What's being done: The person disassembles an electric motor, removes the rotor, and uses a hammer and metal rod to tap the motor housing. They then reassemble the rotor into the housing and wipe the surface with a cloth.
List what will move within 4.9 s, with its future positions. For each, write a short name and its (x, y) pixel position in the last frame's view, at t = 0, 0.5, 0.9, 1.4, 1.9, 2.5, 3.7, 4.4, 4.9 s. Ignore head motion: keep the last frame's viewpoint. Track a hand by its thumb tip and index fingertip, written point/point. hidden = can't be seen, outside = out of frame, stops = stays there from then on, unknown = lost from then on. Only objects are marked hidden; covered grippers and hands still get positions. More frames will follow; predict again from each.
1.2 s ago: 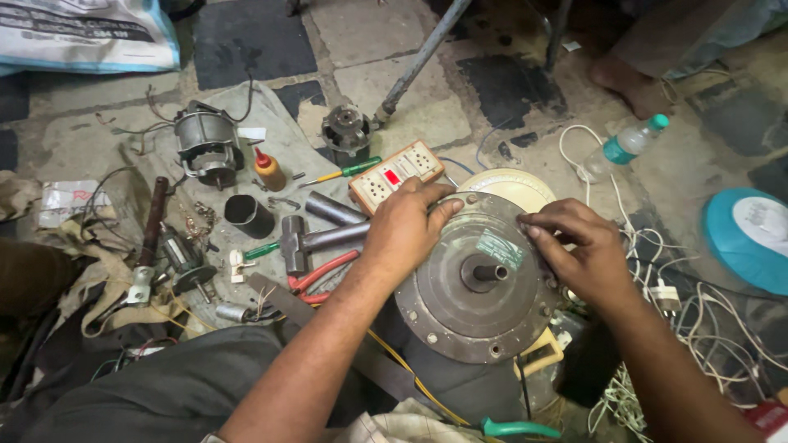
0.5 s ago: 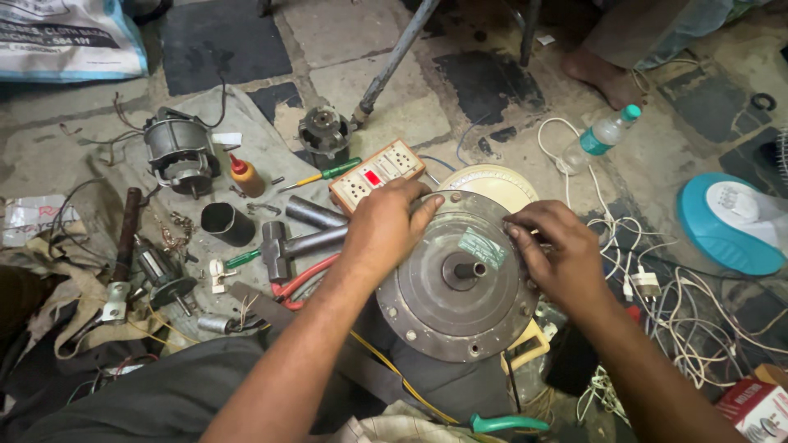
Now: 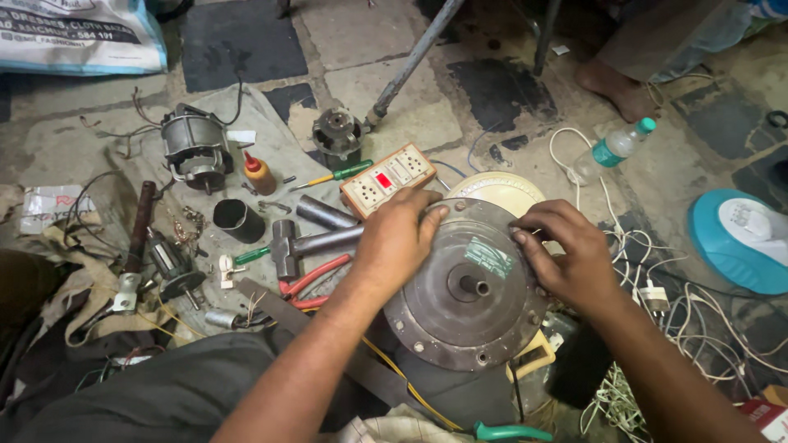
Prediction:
round grey metal motor housing with shaft: (465, 285) (467, 284) (467, 285) (471, 286) (470, 282) (465, 274) (469, 277) (482, 288) (485, 285)
small metal screw: (513, 231) (514, 231) (515, 229) (509, 225) (516, 278) (525, 345) hidden hidden hidden
left hand: (443, 211)/(437, 197) (445, 209)/(434, 197) (438, 210)/(437, 197) (439, 213)/(439, 198) (442, 211)/(439, 195) (441, 209)/(441, 192) (373, 216)/(409, 207) (413, 262)/(408, 222) (421, 248)/(413, 217)
right hand: (516, 235)/(518, 223) (519, 239)/(521, 226) (524, 235)/(524, 221) (517, 233)/(512, 219) (519, 228)/(525, 216) (533, 360)/(533, 336) (568, 269)/(574, 254) (538, 206)/(524, 207) (535, 220)/(521, 225)

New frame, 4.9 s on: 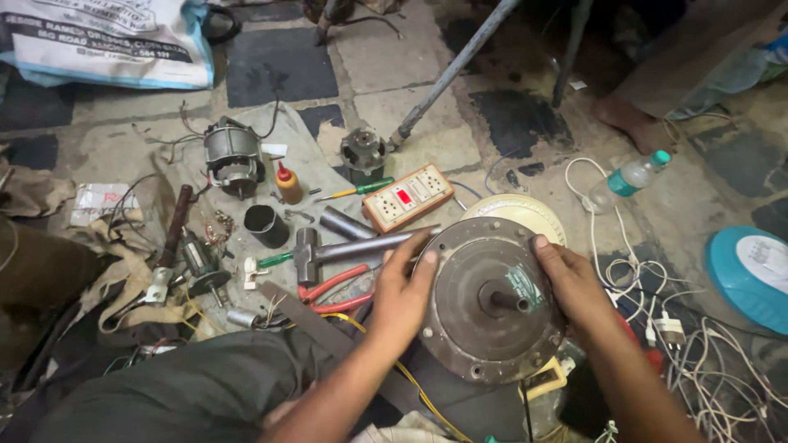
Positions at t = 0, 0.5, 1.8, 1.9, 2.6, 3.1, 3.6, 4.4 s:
left hand: (434, 258)/(427, 229) (456, 255)/(451, 219) (457, 255)/(449, 219) (458, 256)/(449, 220) (461, 257)/(449, 220) (461, 258)/(450, 221) (462, 258)/(450, 220) (467, 257)/(453, 217)
right hand: (544, 241)/(530, 246) (491, 230)/(482, 219) (476, 234)/(470, 220) (477, 234)/(470, 220) (479, 237)/(472, 222) (475, 237)/(472, 223) (476, 238)/(474, 224) (467, 236)/(478, 223)

